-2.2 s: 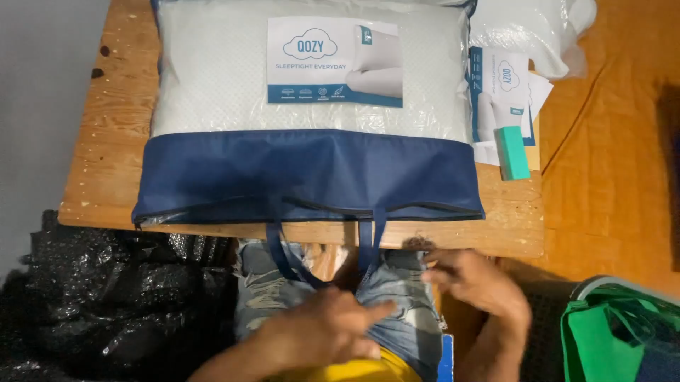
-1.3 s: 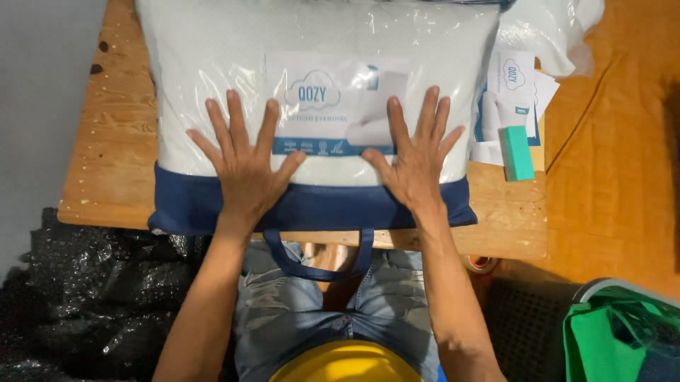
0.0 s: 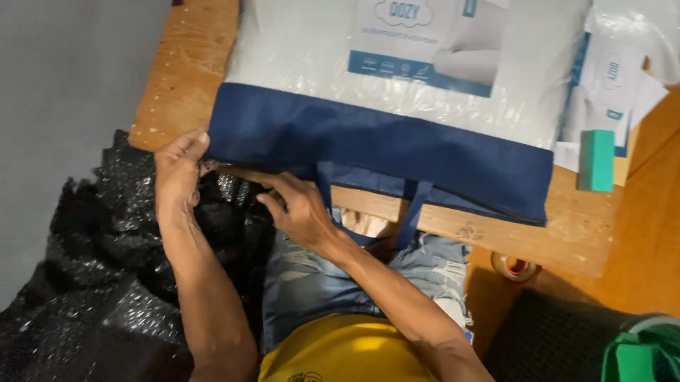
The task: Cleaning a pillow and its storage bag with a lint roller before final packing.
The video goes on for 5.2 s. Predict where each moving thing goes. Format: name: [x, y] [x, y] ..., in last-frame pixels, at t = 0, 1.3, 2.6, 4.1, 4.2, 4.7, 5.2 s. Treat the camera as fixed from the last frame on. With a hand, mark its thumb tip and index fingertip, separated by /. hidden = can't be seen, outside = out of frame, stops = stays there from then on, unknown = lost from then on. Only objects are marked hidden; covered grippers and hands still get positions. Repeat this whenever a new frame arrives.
white pillow in clear and navy zip bag: [398, 69] [386, 71] [381, 88] stops
left hand: [206, 133]/[206, 123] [215, 152]/[207, 144] [198, 142]/[192, 136] [254, 139]/[244, 135] [258, 138]/[248, 131] [255, 137]/[248, 132] [252, 143]/[253, 142]
right hand: [258, 194]/[257, 175] [212, 186]/[233, 166] [220, 169]/[224, 168] [258, 158]/[275, 158] [263, 163]/[275, 157] [324, 183]/[330, 190] [385, 206]/[378, 209]

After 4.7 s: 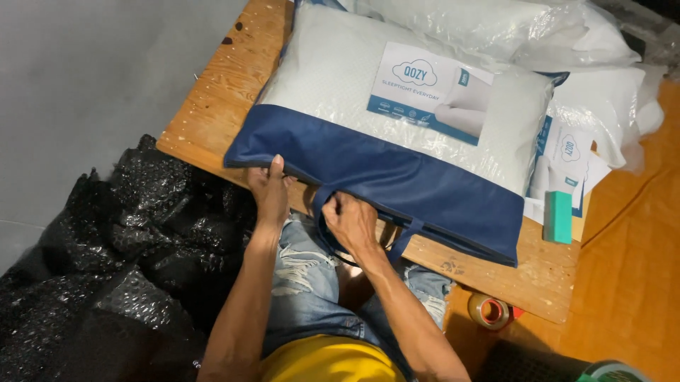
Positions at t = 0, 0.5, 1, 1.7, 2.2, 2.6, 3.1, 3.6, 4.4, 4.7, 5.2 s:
white pillow in clear and navy zip bag: [391, 129] [388, 128] [389, 127] [391, 125] [391, 126] [391, 123] [393, 124] [401, 129] [407, 130] stops
left hand: [278, 156]/[272, 150] [273, 160]/[273, 160] [354, 189]/[358, 207] [356, 184]/[349, 197] [349, 188]/[343, 196] [347, 189]/[343, 196] [346, 193]/[347, 196] [361, 208]/[357, 227] [429, 124]/[426, 73] [432, 122]/[425, 73] [388, 79]/[353, 38]
right hand: [332, 202]/[335, 210] [385, 226]/[379, 228] [390, 212]/[394, 210] [357, 199]/[367, 201] [374, 209]/[373, 214] [416, 239]/[417, 241] [474, 260]/[471, 264] [525, 279]/[525, 292] [466, 131]/[501, 100] [469, 130]/[501, 101] [514, 148]/[549, 134]

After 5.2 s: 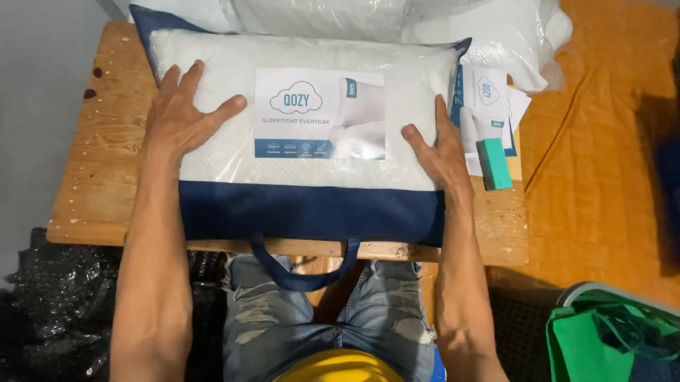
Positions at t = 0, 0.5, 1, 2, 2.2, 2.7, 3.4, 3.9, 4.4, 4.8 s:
white pillow in clear and navy zip bag: [305, 138] [300, 155] stops
teal block brush: [493, 163] [493, 163] [500, 116] [487, 52] [351, 74] [455, 101] [457, 126] [398, 136] [415, 139] [453, 176]
left hand: [243, 99]/[195, 62] [247, 110]/[176, 54] [371, 181]/[359, 106] [369, 189]/[343, 108] [369, 188]/[330, 102] [371, 186]/[333, 101] [373, 187]/[333, 96] [357, 179]/[326, 94] [353, 159]/[337, 100] [355, 148]/[338, 95]
right hand: [408, 127]/[442, 97] [457, 128]/[470, 118] [497, 119]/[509, 115] [491, 66]/[503, 37] [360, 105]/[347, 59] [457, 109]/[469, 93] [456, 133]/[467, 114] [387, 157]/[397, 119] [408, 160]/[428, 123] [449, 189]/[464, 162]

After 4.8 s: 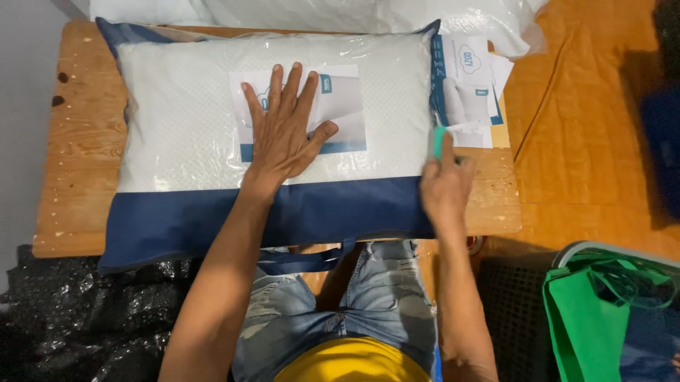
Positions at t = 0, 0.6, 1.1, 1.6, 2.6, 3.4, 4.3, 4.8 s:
teal block brush: [439, 146] [342, 145] [420, 159] [444, 179] [401, 237] [420, 208] [492, 183] [455, 245]
left hand: [335, 126]/[313, 73] [326, 101]/[307, 58] [332, 101]/[310, 59] [337, 105]/[314, 59] [346, 120]/[311, 60] [347, 126]/[312, 63] [348, 124]/[312, 60] [357, 123]/[314, 50]
right hand: [436, 160]/[449, 131] [330, 183]/[329, 133] [401, 176]/[440, 147] [422, 191]/[454, 164] [382, 255]/[431, 227] [406, 211]/[429, 214] [481, 186]/[536, 163] [445, 252]/[476, 226]

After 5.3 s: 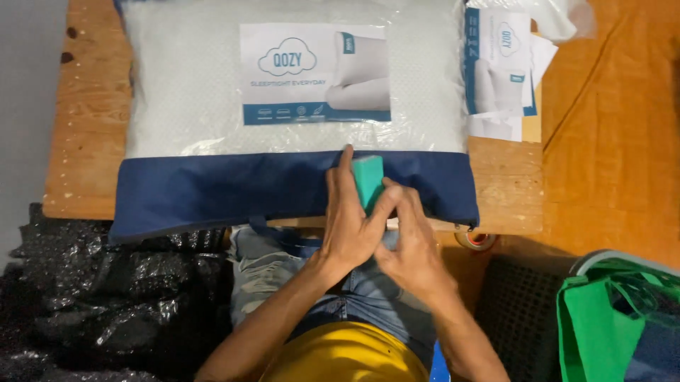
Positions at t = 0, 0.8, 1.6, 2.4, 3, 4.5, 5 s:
white pillow in clear and navy zip bag: [297, 112] [283, 119] [276, 112] [280, 114] stops
teal block brush: [368, 184] [374, 184] [104, 178] [268, 122] [104, 114] [138, 73] [71, 55]
left hand: [394, 194]/[351, 147] [386, 187]/[358, 179] [115, 164]/[91, 179] [282, 123]/[248, 101] [115, 109]/[88, 111] [139, 72]/[131, 90] [76, 53]/[58, 47]
right hand: [372, 234]/[383, 189] [368, 86]/[368, 60] [355, 97]/[365, 71] [391, 97]/[378, 73] [389, 101]/[375, 79] stops

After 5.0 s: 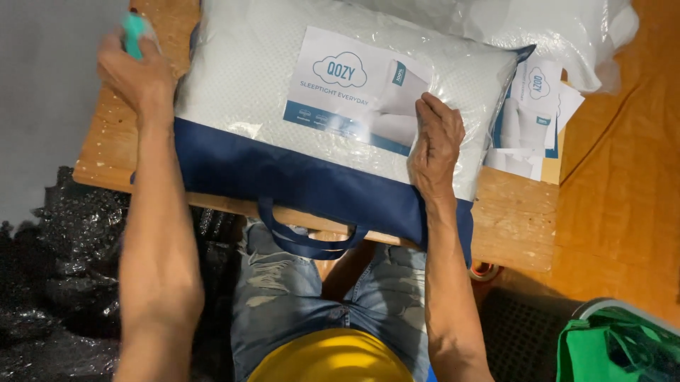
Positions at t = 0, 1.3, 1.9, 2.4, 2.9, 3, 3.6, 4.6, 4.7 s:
white pillow in clear and navy zip bag: [327, 122] [329, 144] [328, 143] [330, 140] [333, 140] [333, 140] [335, 138] [331, 137] [329, 136]
teal block brush: [135, 36] [184, 85] [359, 68] [185, 39] [409, 63] [334, 27] [412, 38] [219, 21] [204, 17]
left hand: [140, 35]/[124, 27] [184, 88]/[181, 83] [360, 86]/[354, 60] [191, 38]/[184, 42] [383, 82]/[399, 58] [319, 45]/[319, 33] [399, 49]/[402, 36] [223, 27]/[214, 5] [208, 22]/[202, 4]
right hand: [432, 128]/[419, 103] [422, 170]/[426, 140] [433, 164]/[437, 136] [430, 163]/[433, 133] [433, 162]/[436, 133] [434, 162]/[436, 132] [431, 161]/[437, 131] [426, 155]/[431, 127] [427, 153]/[430, 125]

